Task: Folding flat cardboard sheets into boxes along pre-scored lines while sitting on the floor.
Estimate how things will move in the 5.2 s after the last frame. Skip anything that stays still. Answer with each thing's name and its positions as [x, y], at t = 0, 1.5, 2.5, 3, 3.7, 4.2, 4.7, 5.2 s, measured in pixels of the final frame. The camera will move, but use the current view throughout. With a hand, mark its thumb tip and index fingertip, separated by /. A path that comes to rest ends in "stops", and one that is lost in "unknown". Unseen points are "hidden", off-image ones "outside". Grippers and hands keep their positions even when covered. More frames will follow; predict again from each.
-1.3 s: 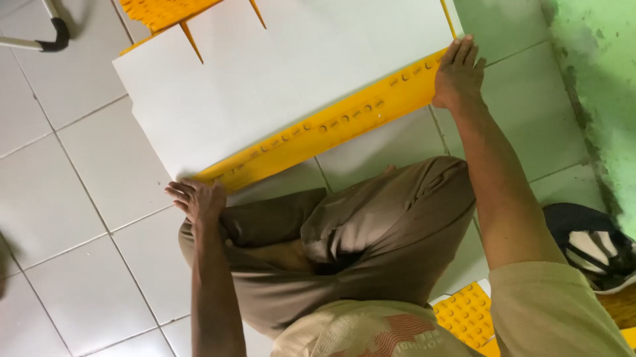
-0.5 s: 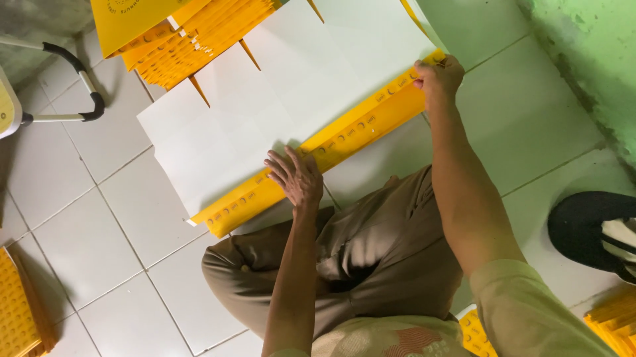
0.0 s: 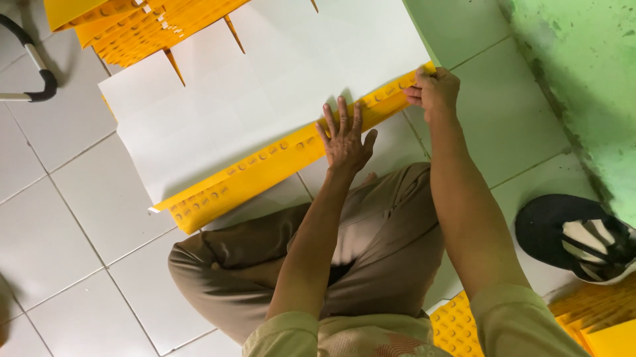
yellow and white cardboard box sheet: [273, 99] [240, 108] [238, 107] [237, 120] [240, 118] [238, 107] [229, 104] [244, 96]
left hand: [375, 133]/[357, 103] [309, 139]/[305, 126] [307, 137]/[301, 122] [310, 142]/[305, 126] [311, 144]/[307, 126] [313, 141]/[306, 125] [313, 138]/[309, 125] [293, 150]/[281, 131]
right hand: [418, 69]/[419, 75] [326, 142]/[314, 134] [322, 80]/[326, 47] [336, 152]/[355, 109] [332, 142]/[361, 113] [316, 105]/[338, 74] [286, 42]/[298, 5] [308, 128]/[306, 103]

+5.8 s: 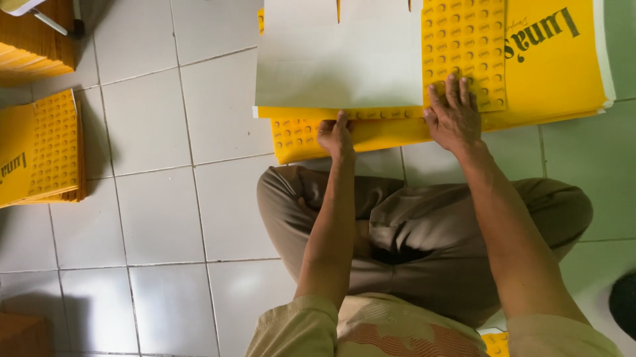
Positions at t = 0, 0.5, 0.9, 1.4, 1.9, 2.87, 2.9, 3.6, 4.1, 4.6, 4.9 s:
yellow and white cardboard box sheet: [378, 50] [389, 57] [423, 52] [423, 50] [419, 52] [429, 56] [426, 55] [428, 60] [421, 55] [416, 39] [413, 37]
left hand: [341, 111]/[338, 121] [342, 128]/[336, 129] [374, 134]/[374, 104] [381, 121]/[372, 104] [375, 59]/[353, 36] [364, 123]/[367, 99] [361, 125]/[364, 101] [364, 136]/[364, 114] [371, 141]/[369, 117] [366, 140]/[371, 114] [366, 138]/[368, 116]
right hand: [426, 111]/[431, 87] [427, 115]/[430, 90] [438, 103]/[442, 73] [392, 138]/[398, 102] [393, 133]/[396, 99] [370, 152]/[375, 110] [370, 152]/[374, 110] [368, 156]/[365, 115] [391, 141]/[414, 102] [335, 63]/[340, 37] [320, 62]/[330, 32]

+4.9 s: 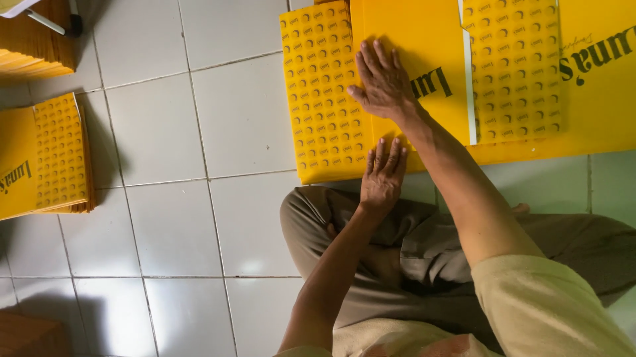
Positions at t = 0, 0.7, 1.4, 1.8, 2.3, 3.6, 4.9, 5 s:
yellow and white cardboard box sheet: [462, 64] [476, 94] [484, 90] [499, 91] [497, 88] [480, 89] [455, 97] [455, 97]
left hand: [400, 172]/[403, 149] [392, 142]/[400, 130] [425, 161]/[400, 117] [447, 181]/[456, 147] [448, 166]/[458, 144] [408, 167]/[375, 147] [378, 157]/[359, 146] [379, 156]/[357, 143]
right hand: [351, 88]/[360, 50] [374, 173]/[378, 151] [489, 201]/[493, 157] [514, 164]/[520, 130] [500, 176]/[512, 139] [466, 162]/[454, 140] [441, 171]/[450, 185] [426, 160]/[433, 141]

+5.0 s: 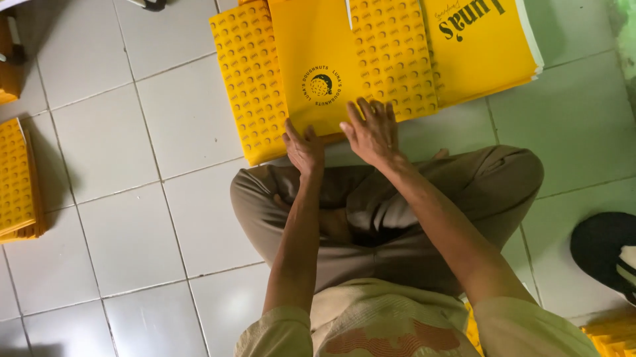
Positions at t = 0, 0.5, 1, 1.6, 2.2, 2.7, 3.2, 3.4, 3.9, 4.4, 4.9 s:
yellow and white cardboard box sheet: [356, 60] [356, 62] [359, 61] [355, 93] outside outside outside outside hidden hidden hidden
yellow and white cardboard box sheet: [475, 45] [475, 45] [475, 45] [475, 45] [475, 45] [475, 45] [475, 45] [475, 45] [369, 57] [367, 56] [378, 57]
left hand: [309, 128]/[287, 119] [322, 131]/[291, 118] [330, 132]/[296, 117] [311, 183]/[298, 175] outside outside outside [256, 84]/[222, 65] [279, 162]/[260, 134] [273, 148]/[258, 137] [264, 136]/[246, 127]
right hand: [344, 119]/[347, 102] [392, 126]/[387, 99] [418, 106]/[435, 98] [442, 147]/[451, 143] outside outside outside [354, 35]/outside [387, 135]/[379, 94] [381, 129]/[381, 108] [352, 119]/[335, 107]

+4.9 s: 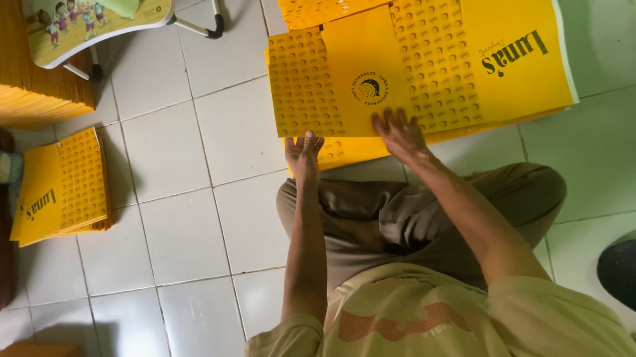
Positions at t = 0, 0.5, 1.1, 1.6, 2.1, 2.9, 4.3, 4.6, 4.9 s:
yellow and white cardboard box sheet: [417, 69] [304, 91] [425, 72] [428, 87] [436, 93] [419, 95] [424, 100] [420, 103] [417, 103]
left hand: [309, 133]/[293, 125] [371, 180]/[330, 157] [328, 162]/[323, 143] [330, 171]/[336, 146] [316, 169]/[320, 159] [310, 165]/[311, 162] [304, 163]/[304, 152] [312, 162]/[310, 162] [312, 161]/[310, 166]
right hand: [388, 124]/[374, 112] [335, 148]/[326, 141] [523, 112]/[519, 107] [407, 140]/[427, 118] [368, 159]/[357, 149] [345, 153]/[342, 151] [347, 154]/[348, 155] [338, 155]/[338, 154] [335, 154]/[335, 155]

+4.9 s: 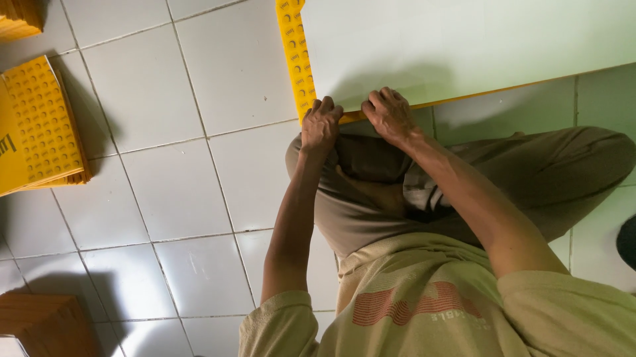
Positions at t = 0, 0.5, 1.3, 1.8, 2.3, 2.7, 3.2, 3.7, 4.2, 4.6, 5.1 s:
yellow and white cardboard box sheet: [472, 38] [482, 39] [481, 49] [475, 58] [475, 60] [475, 50] [470, 48] [468, 53] stops
left hand: [339, 114]/[336, 120] [342, 107]/[335, 108] [332, 108]/[325, 99] [325, 112]/[326, 101] [330, 107]/[327, 101] [331, 111]/[330, 102] [360, 108]/[361, 106] [361, 112]/[357, 116] [359, 111]/[358, 109] [358, 115]/[352, 105] [359, 114]/[345, 110]
right hand: [368, 106]/[369, 106] [372, 105]/[376, 106] [362, 126]/[352, 105] [364, 122]/[350, 103] [370, 120]/[358, 104] [394, 115]/[391, 89] [406, 96]/[402, 99] [404, 102]/[408, 108] [400, 99]/[396, 103] [388, 103]/[392, 101] [389, 108]/[395, 102]

